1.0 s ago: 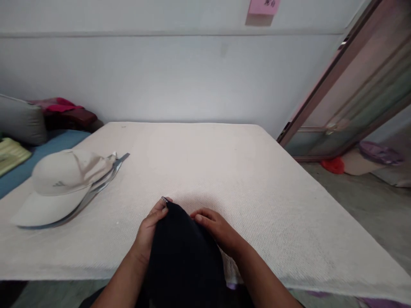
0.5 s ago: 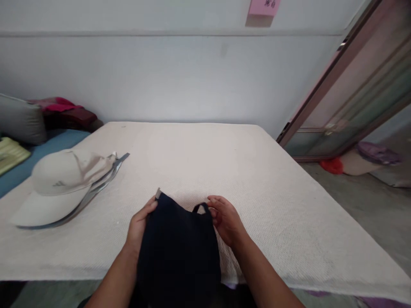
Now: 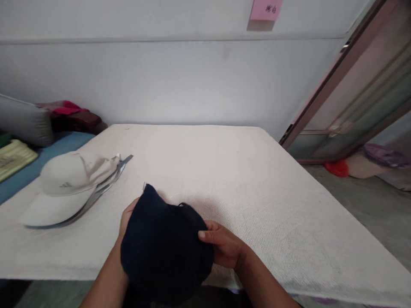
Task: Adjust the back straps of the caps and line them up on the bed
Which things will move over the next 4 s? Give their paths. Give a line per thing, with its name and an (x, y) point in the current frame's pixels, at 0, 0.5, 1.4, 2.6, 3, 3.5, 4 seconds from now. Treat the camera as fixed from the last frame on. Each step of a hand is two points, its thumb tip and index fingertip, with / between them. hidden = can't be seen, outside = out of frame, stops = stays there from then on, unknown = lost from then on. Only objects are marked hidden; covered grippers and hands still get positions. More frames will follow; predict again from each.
navy baseball cap: (167, 248) (195, 223) (72, 163) (53, 186) stops
right hand: (200, 228)/(189, 228) (226, 189)/(221, 185) (196, 200)/(195, 200) (200, 208)/(197, 209) (322, 195)/(262, 209) unknown

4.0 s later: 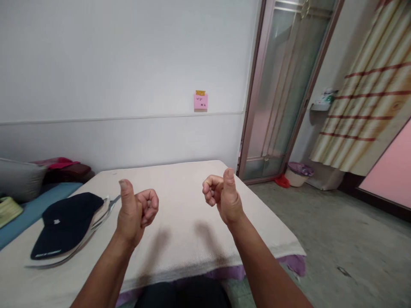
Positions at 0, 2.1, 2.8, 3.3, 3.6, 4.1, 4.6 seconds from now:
navy baseball cap: (67, 222) (63, 206) (161, 195) (176, 214) (167, 225) (162, 229) (169, 235)
left hand: (123, 181)/(155, 208) (65, 222)/(63, 227) (160, 210)/(158, 215) (171, 237)/(174, 241) (132, 223)/(153, 221) (149, 242)/(151, 236) (158, 236)/(166, 230)
right hand: (232, 168)/(207, 192) (181, 233)/(179, 233) (186, 201)/(178, 208) (190, 201)/(184, 201) (181, 214)/(177, 214) (182, 219)/(174, 218) (184, 219)/(182, 220)

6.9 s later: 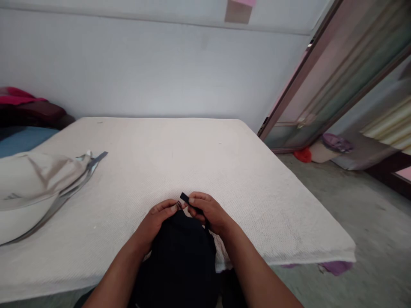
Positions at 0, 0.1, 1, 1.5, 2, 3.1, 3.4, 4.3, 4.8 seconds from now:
navy baseball cap: (178, 257) (178, 257) (177, 262) (179, 263) (179, 264) stops
left hand: (180, 206)/(184, 205) (180, 207)/(183, 207) (178, 212)/(179, 212) (179, 212)/(179, 215) (180, 212)/(180, 215) (181, 213)/(182, 213) (181, 215)/(179, 216) (181, 215)/(179, 215) (183, 216)/(183, 215)
right hand: (189, 200)/(191, 206) (189, 202)/(190, 207) (185, 209)/(187, 216) (186, 210)/(189, 217) (188, 212)/(190, 215) (188, 212)/(190, 215) (191, 206)/(194, 210) (188, 211)/(192, 217) (188, 211)/(192, 218)

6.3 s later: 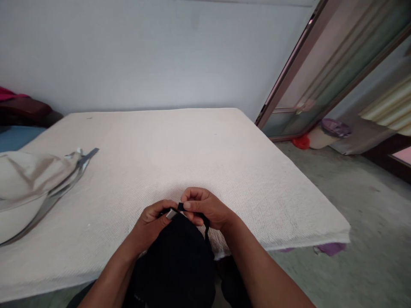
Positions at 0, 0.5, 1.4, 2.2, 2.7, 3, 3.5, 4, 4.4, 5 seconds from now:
left hand: (174, 213)/(177, 208) (177, 212)/(181, 209) (178, 212)/(182, 210) (178, 212)/(184, 213) (180, 214)/(185, 217) (180, 215)/(185, 219) (180, 214)/(184, 219) (181, 215)/(186, 218) (181, 212)/(184, 210) (179, 215)/(179, 216)
right hand: (185, 205)/(186, 206) (185, 206)/(187, 207) (184, 208)/(185, 207) (186, 209)/(188, 209) (186, 213)/(185, 211) (186, 215)/(185, 213) (186, 216)/(184, 213) (184, 214)/(180, 211) (185, 208)/(177, 204) (187, 213)/(184, 212)

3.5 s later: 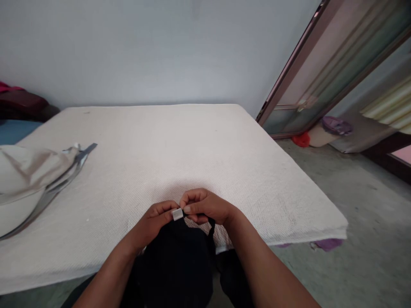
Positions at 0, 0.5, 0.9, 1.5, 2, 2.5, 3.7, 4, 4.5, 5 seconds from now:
left hand: (179, 210)/(183, 214) (181, 211)/(185, 213) (180, 207)/(183, 206) (178, 210)/(178, 212) (178, 213)/(170, 211) (172, 203)/(170, 211) (175, 211)/(168, 218) (168, 206)/(167, 215) (173, 206)/(168, 214) (177, 209)/(171, 216)
right hand: (185, 211)/(184, 209) (183, 210)/(180, 207) (185, 204)/(176, 200) (186, 208)/(183, 207) (183, 206)/(174, 202) (182, 203)/(178, 203) (181, 217)/(180, 209) (181, 215)/(181, 208) (182, 207)/(184, 210) (181, 211)/(183, 214)

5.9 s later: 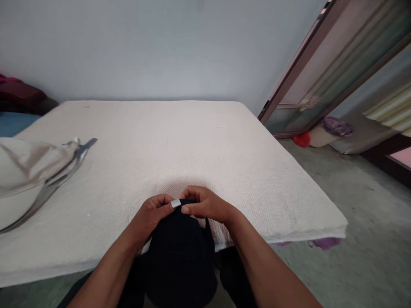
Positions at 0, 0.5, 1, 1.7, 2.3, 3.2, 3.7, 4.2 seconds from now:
navy baseball cap: (180, 253) (183, 255) (183, 257) (183, 259) (186, 256) (188, 251) (183, 246) (189, 244)
left hand: (177, 204)/(176, 207) (181, 206)/(178, 211) (183, 204)/(178, 206) (184, 208)/(184, 216) (177, 199)/(178, 210) (171, 191)/(178, 209) (171, 196)/(174, 201) (168, 198)/(177, 195)
right hand: (181, 210)/(183, 205) (184, 213)/(183, 205) (184, 216)/(181, 207) (185, 217)/(181, 209) (195, 201)/(189, 198) (198, 188)/(196, 186) (191, 191)/(186, 194) (201, 178)/(198, 178)

